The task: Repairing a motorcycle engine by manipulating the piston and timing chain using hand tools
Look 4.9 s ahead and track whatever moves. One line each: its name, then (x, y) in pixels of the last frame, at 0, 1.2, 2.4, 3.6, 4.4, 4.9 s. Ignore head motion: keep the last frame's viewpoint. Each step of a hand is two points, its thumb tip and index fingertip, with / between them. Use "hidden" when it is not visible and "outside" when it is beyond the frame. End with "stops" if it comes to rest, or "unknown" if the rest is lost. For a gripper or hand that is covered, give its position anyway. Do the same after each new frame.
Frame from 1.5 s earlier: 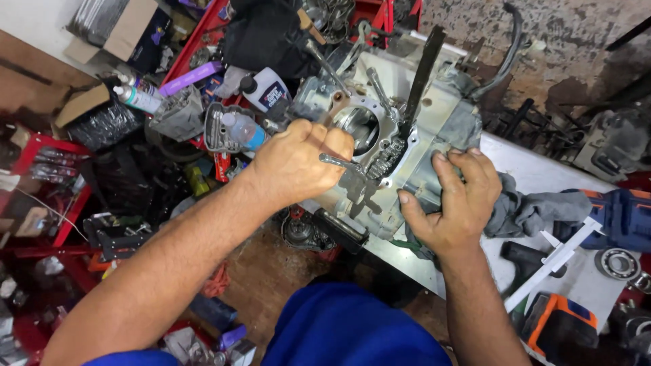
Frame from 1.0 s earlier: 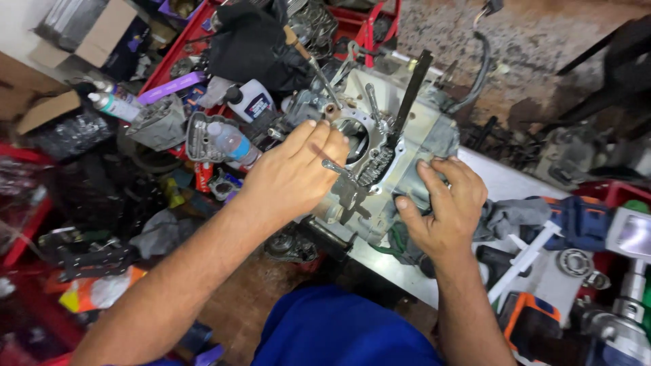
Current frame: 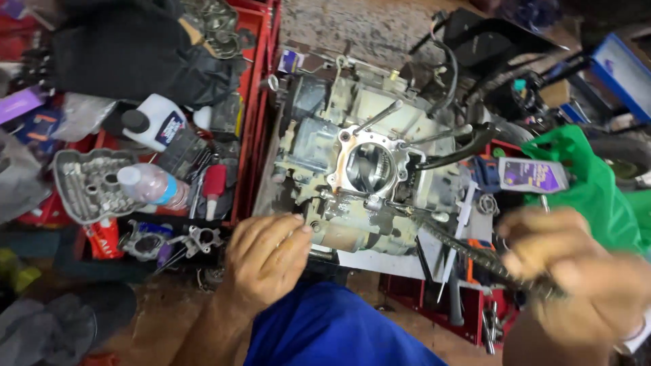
metal timing chain: (470, 252) (375, 308) hidden hidden hidden hidden
left hand: (310, 236)/(306, 231) outside (355, 296)/(357, 283) outside outside outside
right hand: (594, 318)/(565, 279) (429, 352)/(432, 338) outside/(446, 361) outside outside outside

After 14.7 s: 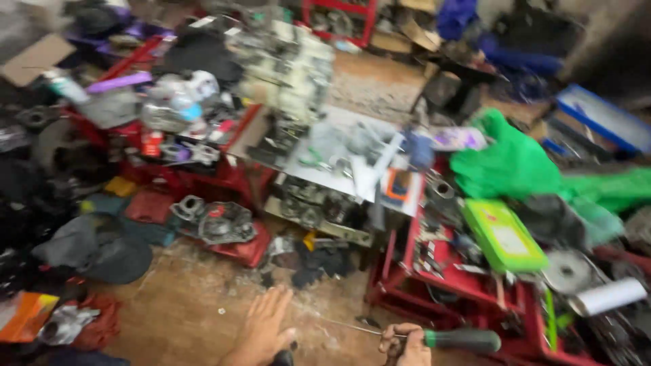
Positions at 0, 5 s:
green-handled screwdriver: (427, 338) outside
right hand: (420, 327)/(400, 330) outside

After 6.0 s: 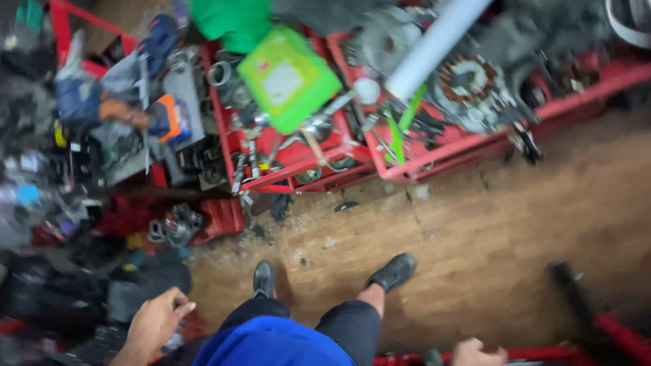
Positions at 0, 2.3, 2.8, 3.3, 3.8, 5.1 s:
light grey rag: hidden (77, 56) (11, 163) outside outside outside
left hand: (192, 306)/(184, 310) (69, 67)/(76, 62) (17, 160)/(43, 152) outside outside outside
right hand: (481, 344)/(505, 348) (206, 262)/(220, 259) outside outside outside outside

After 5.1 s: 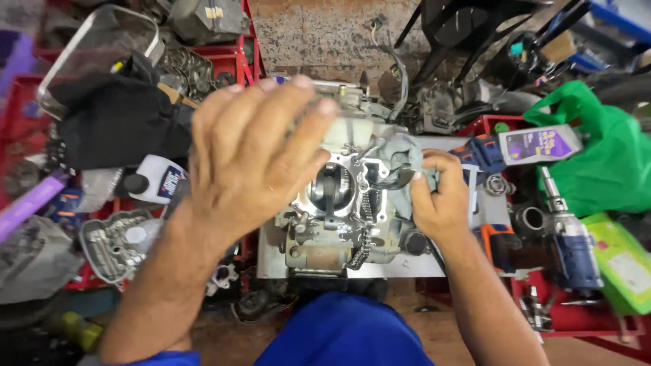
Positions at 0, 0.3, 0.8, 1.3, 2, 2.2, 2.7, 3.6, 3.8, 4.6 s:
light grey rag: (403, 168) (407, 171) (415, 165) (413, 168) (415, 164) (417, 162) (416, 161) (414, 155) (415, 157) (413, 152)
left hand: (352, 134)/(327, 112) (404, 157)/(405, 136) (372, 183)/(376, 150) (416, 139)/(407, 140) (403, 110)/(411, 131) (413, 82)/(409, 95) (424, 68)/(397, 69) (402, 113)/(375, 112) (360, 135)/(371, 123) (357, 160)/(367, 156)
right hand: (419, 174)/(424, 166) (425, 169)/(429, 161) (427, 169)/(428, 156) (426, 168)/(426, 149) (433, 164)/(435, 144) (432, 163)/(437, 143) (431, 163)/(436, 143) (400, 176)/(421, 145) (406, 176)/(424, 145) (408, 172)/(427, 146)

